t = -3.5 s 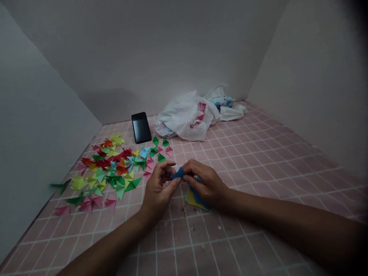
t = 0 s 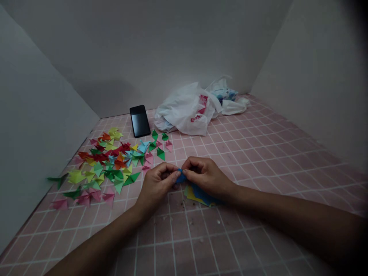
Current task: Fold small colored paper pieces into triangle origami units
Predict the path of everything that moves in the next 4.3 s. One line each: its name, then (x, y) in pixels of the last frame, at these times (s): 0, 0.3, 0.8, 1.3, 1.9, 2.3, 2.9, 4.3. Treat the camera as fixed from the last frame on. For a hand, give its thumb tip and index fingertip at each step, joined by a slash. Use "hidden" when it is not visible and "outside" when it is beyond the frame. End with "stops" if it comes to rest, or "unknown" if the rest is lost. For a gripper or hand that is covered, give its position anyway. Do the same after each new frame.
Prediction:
small folded blue paper: (181, 176) (180, 176) (178, 173) (180, 176) (180, 177) (178, 175) (180, 179) (181, 169)
left hand: (183, 173)/(179, 174) (182, 173)/(180, 174) (177, 169)/(174, 172) (179, 171)/(178, 175) (178, 170)/(177, 175) (174, 169)/(174, 174) (179, 171)/(178, 178) (185, 175)/(182, 178)
right hand: (184, 172)/(186, 177) (184, 173)/(186, 177) (178, 178)/(181, 172) (182, 174)/(186, 176) (181, 174)/(185, 177) (179, 172)/(182, 173) (180, 177)/(185, 182) (182, 170)/(186, 175)

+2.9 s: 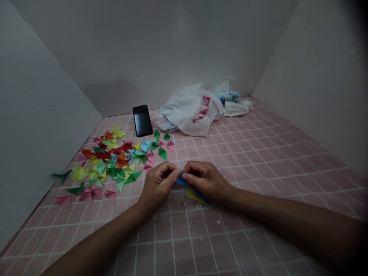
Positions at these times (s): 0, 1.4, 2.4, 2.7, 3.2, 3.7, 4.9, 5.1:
small folded blue paper: (181, 179) (183, 168) (183, 170) (183, 168) (181, 180) (169, 193) (175, 181) (176, 180)
left hand: (180, 171)/(179, 177) (186, 174)/(184, 178) (184, 172)/(180, 180) (183, 172)/(178, 180) (184, 189)/(178, 197) (174, 199)/(168, 210) (173, 178)/(173, 185) (172, 178)/(174, 184)
right hand: (182, 176)/(186, 181) (184, 169)/(187, 175) (185, 167)/(191, 173) (184, 167)/(188, 172) (178, 186)/(185, 184) (169, 195)/(176, 200) (175, 182)/(185, 190) (177, 181)/(186, 190)

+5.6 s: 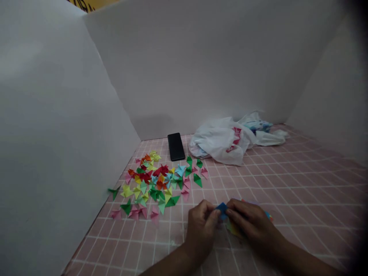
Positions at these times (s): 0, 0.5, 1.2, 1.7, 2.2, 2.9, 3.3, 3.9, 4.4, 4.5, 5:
small folded blue paper: (222, 211) (223, 209) (226, 210) (227, 212) (226, 214) (225, 214) (229, 213) (225, 210) stops
left hand: (219, 210)/(218, 217) (223, 211)/(221, 214) (223, 214)/(215, 208) (224, 215)/(217, 210) (224, 216)/(217, 209) (222, 214)/(219, 208) (232, 224)/(227, 208) (225, 217)/(225, 209) (230, 222)/(226, 208) (230, 223)/(226, 209) (229, 220)/(226, 210)
right hand: (226, 209)/(229, 221) (227, 211)/(232, 222) (228, 217)/(232, 221) (229, 217)/(230, 218) (228, 217)/(229, 218) (232, 222)/(227, 209) (233, 215)/(232, 206) stops

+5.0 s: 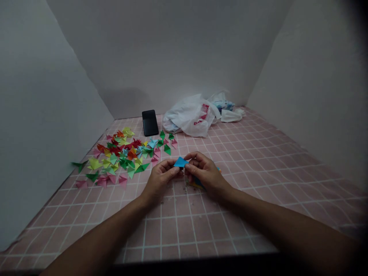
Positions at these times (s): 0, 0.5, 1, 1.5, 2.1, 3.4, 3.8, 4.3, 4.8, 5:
small folded blue paper: (181, 163) (180, 163) (178, 164) (179, 164) (177, 168) (180, 165) (180, 166) (179, 169) (180, 169) (181, 171)
left hand: (181, 168)/(182, 163) (183, 170)/(182, 163) (181, 168)/(182, 164) (183, 168)/(183, 164) (179, 163)/(181, 170) (184, 173)/(187, 165) (183, 173)/(187, 165) (183, 173)/(186, 167) (183, 170)/(183, 169) (184, 168)/(184, 171)
right hand: (184, 165)/(185, 161) (184, 165)/(185, 162) (184, 167)/(183, 167) (186, 166)/(185, 170) (180, 176)/(180, 174) (186, 169)/(187, 173) (185, 170)/(185, 174) (185, 171)/(186, 175) (185, 169)/(186, 170) (184, 169)/(188, 172)

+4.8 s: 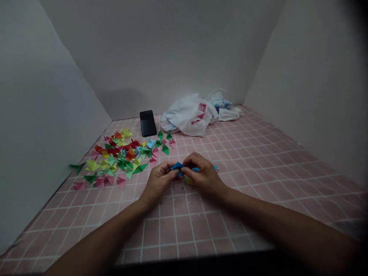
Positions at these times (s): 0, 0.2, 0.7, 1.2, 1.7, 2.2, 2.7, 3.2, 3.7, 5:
small folded blue paper: (178, 169) (179, 171) (179, 171) (181, 174) (182, 176) (180, 170) (181, 171) (183, 169) (179, 166) (180, 169)
left hand: (181, 170)/(181, 168) (182, 168)/(182, 170) (182, 168)/(181, 170) (183, 172)/(184, 174) (181, 170)/(183, 176) (179, 166)/(179, 170) (179, 167)/(181, 164) (184, 177)/(185, 166) (179, 169)/(177, 172) (181, 169)/(177, 175)

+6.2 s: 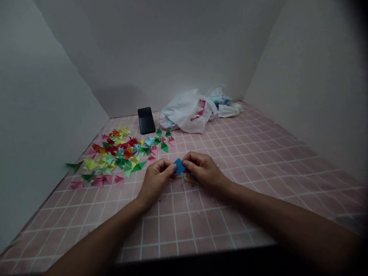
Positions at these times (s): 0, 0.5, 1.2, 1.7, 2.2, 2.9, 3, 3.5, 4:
left hand: (177, 165)/(176, 170) (179, 166)/(176, 164) (181, 168)/(176, 170) (181, 169)/(175, 171) (181, 170)/(177, 170) (169, 160)/(177, 165) (172, 161)/(178, 165) (176, 164)/(173, 166) (176, 164)/(179, 158)
right hand: (182, 162)/(185, 169) (182, 166)/(183, 161) (182, 169)/(182, 165) (182, 170)/(182, 166) (180, 170)/(183, 168) (183, 168)/(186, 164) (183, 167)/(185, 165) (182, 167)/(180, 166) (182, 163)/(187, 165)

